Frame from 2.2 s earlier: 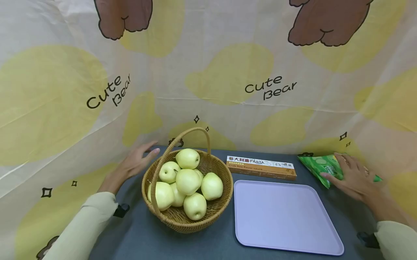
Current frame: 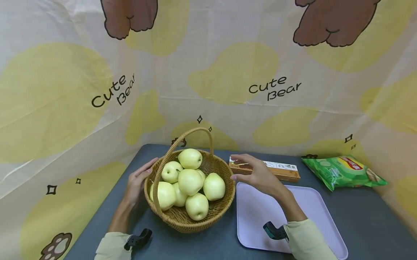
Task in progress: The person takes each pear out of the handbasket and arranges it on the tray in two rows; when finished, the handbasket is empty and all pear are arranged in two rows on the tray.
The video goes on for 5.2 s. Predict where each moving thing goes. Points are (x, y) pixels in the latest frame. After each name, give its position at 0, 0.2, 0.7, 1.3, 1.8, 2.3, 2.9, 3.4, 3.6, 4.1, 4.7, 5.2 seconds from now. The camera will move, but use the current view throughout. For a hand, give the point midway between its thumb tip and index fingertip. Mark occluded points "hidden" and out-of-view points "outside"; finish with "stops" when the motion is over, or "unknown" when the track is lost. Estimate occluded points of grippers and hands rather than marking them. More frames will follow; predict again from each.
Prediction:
pale yellow-green pear: (190, 182) (190, 182) (190, 182) (190, 182) (190, 182) (190, 182) (190, 182) (190, 182) (190, 182) (189, 182) (192, 182) (205, 174)
right hand: (228, 168) (223, 168) (210, 169) (198, 167) (193, 166) (189, 167) (188, 169) (184, 174) (183, 177) (185, 182) (187, 180) (200, 173)

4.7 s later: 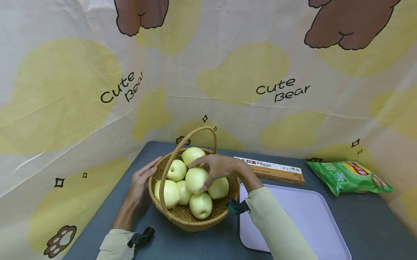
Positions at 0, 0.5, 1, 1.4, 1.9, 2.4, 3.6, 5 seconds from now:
pale yellow-green pear: (197, 181) (210, 174) (224, 173) (237, 174) (251, 178) (257, 183) (252, 191) (253, 193)
right hand: (192, 179) (206, 172) (222, 172) (234, 173) (250, 177) (254, 181) (250, 190) (254, 188)

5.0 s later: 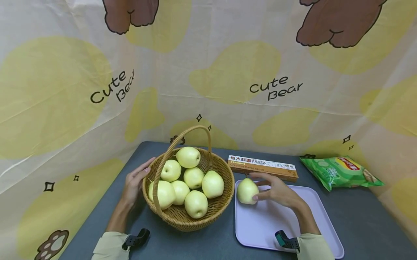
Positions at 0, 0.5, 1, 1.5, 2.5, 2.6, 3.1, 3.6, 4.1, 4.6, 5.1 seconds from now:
right hand: (249, 186) (248, 178) (237, 171) (225, 165) (202, 158) (201, 158) (195, 155) (188, 150) (185, 151) (183, 153) (183, 155)

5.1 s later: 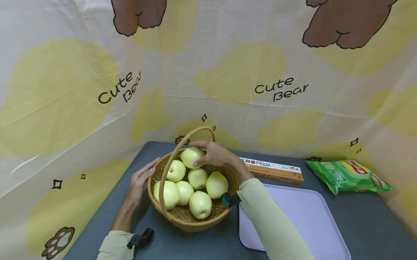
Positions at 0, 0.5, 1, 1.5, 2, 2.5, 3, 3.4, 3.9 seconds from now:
pale yellow-green pear: (192, 157) (193, 158) (193, 159) (194, 162) (196, 161) (211, 165) (230, 168) (245, 170) (262, 176)
right hand: (187, 155) (187, 158) (188, 158) (189, 160) (190, 159) (205, 163) (225, 164) (241, 167) (259, 173)

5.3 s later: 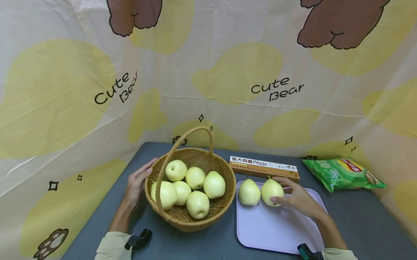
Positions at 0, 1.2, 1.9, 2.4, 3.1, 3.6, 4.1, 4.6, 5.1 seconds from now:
right hand: (269, 187) (272, 191) (272, 190) (274, 184) (261, 178) (242, 173) (223, 167) (208, 162) (197, 158)

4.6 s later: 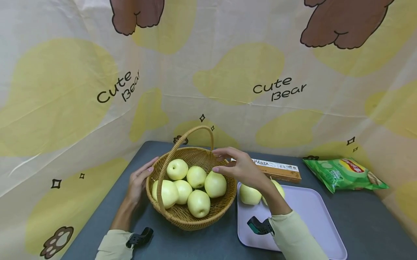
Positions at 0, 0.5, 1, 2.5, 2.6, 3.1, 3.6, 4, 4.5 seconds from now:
right hand: (210, 161) (198, 157) (191, 152) (180, 154) (179, 155) (179, 157) (176, 161) (174, 164) (173, 165)

